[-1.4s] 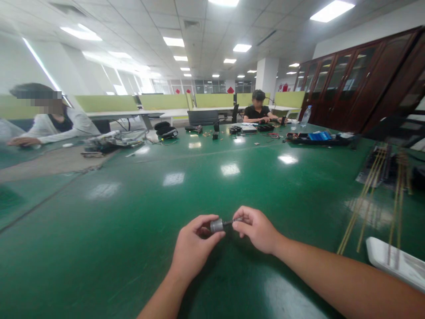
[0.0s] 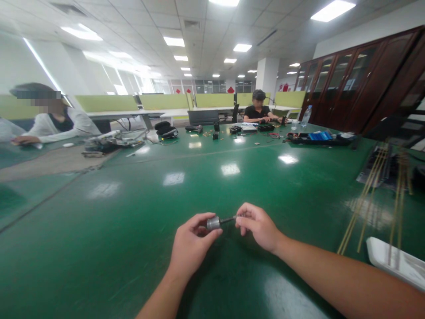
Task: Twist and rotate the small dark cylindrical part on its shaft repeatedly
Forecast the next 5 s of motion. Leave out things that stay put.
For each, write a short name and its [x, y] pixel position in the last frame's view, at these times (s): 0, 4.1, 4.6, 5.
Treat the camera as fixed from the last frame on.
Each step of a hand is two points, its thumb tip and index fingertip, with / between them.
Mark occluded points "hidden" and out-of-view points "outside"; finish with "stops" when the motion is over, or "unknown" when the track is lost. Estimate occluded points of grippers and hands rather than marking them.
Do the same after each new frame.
right hand: [237, 220]/[239, 219] [238, 228]/[225, 239] stops

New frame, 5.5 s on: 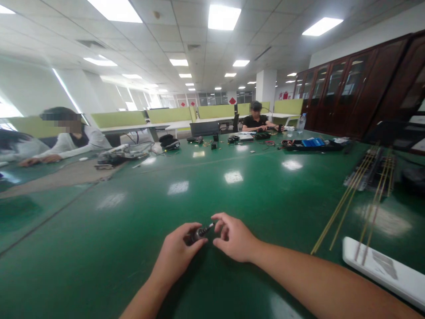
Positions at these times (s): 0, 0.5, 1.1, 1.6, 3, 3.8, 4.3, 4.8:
small metal cylindrical part with dark shaft: [199, 234] [202, 239] stops
left hand: [204, 239]/[202, 227] [207, 243]/[207, 234] stops
right hand: [215, 245]/[211, 222] [215, 244]/[210, 233] [214, 242]/[209, 234] [212, 242]/[210, 238] [281, 273]/[273, 272] [214, 245]/[210, 241] [215, 242]/[211, 241] [215, 242]/[212, 241]

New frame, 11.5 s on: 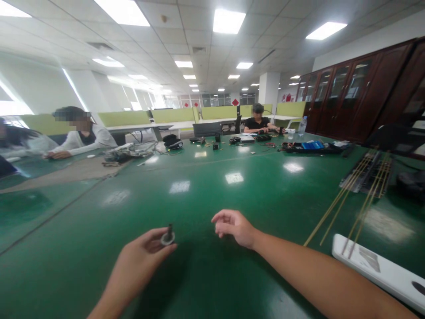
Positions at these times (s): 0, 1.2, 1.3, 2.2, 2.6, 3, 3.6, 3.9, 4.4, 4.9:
small metal cylindrical part with dark shaft: [168, 237] [207, 229] stops
left hand: [175, 244]/[168, 234] [208, 235]/[210, 226] [208, 235]/[210, 226] [208, 235]/[210, 227] [208, 235]/[210, 226] [208, 235]/[210, 226] [208, 235]/[210, 226] [208, 234]/[209, 226] [208, 234]/[209, 225] [208, 232]/[208, 223]

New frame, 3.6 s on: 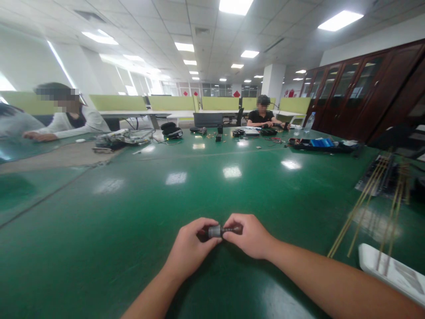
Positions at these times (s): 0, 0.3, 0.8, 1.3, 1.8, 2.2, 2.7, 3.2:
small metal cylindrical part with dark shaft: [216, 231] [216, 231] [215, 230] [214, 228] [214, 227] [213, 227] [212, 225] [210, 223]
left hand: [217, 238]/[218, 228] [217, 238]/[218, 228] [217, 237]/[218, 227] [216, 235]/[216, 223] [216, 235]/[215, 223] [215, 234]/[214, 222] stops
right hand: [225, 236]/[224, 233] [225, 235]/[225, 233] [226, 235]/[225, 232] [226, 231]/[225, 231] [226, 230]/[226, 231] [227, 229]/[226, 229] [228, 226]/[228, 227] [228, 223]/[229, 225]

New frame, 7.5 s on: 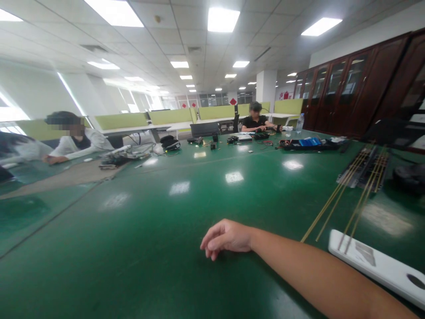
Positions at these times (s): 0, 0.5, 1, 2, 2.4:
small metal cylindrical part with dark shaft: hidden hidden [154, 230] [189, 234] [191, 233]
right hand: [208, 250]/[202, 249] [208, 251]/[202, 249] [206, 246]/[201, 247] [200, 244]/[199, 228] [202, 241]/[198, 229]

